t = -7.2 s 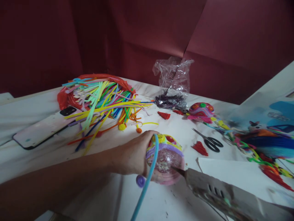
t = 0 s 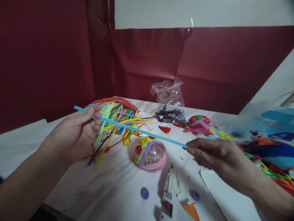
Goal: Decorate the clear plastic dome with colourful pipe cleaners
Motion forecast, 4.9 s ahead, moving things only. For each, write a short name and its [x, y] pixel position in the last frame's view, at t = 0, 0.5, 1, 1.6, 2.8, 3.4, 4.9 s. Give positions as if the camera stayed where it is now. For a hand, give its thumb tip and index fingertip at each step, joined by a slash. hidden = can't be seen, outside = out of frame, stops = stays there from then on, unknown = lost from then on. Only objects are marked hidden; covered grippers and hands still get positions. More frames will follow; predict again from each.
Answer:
light blue pipe cleaner: [133, 129] [135, 161] [126, 167] [123, 156] [122, 171] [158, 147] [155, 147]
left hand: [95, 112]/[100, 109] [118, 132]/[116, 125] [157, 144]/[160, 148] [156, 139]/[155, 145] [150, 146]/[150, 150] [151, 151]/[150, 155] [146, 144]/[147, 147]
right hand: [188, 148]/[187, 159] [174, 158]/[173, 171] [167, 141]/[171, 145] [166, 141]/[163, 144] [159, 145]/[165, 156] [159, 148]/[160, 153] [161, 149]/[162, 155]

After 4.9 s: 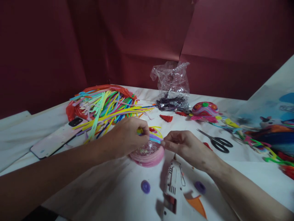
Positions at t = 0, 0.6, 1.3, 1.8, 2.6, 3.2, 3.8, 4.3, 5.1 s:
right hand: [163, 143]/[163, 148] [162, 144]/[165, 150] [162, 144]/[166, 152] [161, 145]/[168, 156] [161, 147]/[168, 156] [161, 147]/[167, 154] [164, 149]/[170, 156] [160, 149]/[174, 155] [165, 150]/[174, 155]

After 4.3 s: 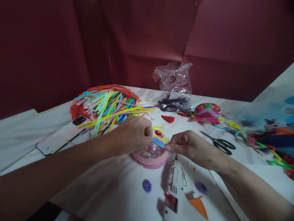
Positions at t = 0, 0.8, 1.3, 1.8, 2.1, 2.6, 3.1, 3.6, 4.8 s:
decorated clear plastic dome: [151, 151] [152, 151] [153, 152] [156, 155] [154, 151] [152, 149] [145, 151] [144, 153] [142, 155]
light blue pipe cleaner: [158, 143] [159, 143] [162, 145] [165, 147] [161, 142] [160, 140] [151, 142] [155, 146] [153, 147]
left hand: [145, 136]/[148, 140] [146, 136]/[150, 140] [150, 137]/[153, 141] [153, 138]/[156, 143] [151, 135]/[154, 139] [148, 134]/[150, 139] [142, 136]/[138, 140] [155, 144]/[147, 135] [149, 146]/[152, 136]
right hand: [162, 148]/[176, 154] [167, 150]/[176, 155] [169, 152]/[176, 156] [170, 153]/[176, 153] [167, 148]/[172, 150] [166, 147]/[170, 146] [157, 144]/[162, 141] [156, 145]/[161, 143] [155, 145]/[159, 144]

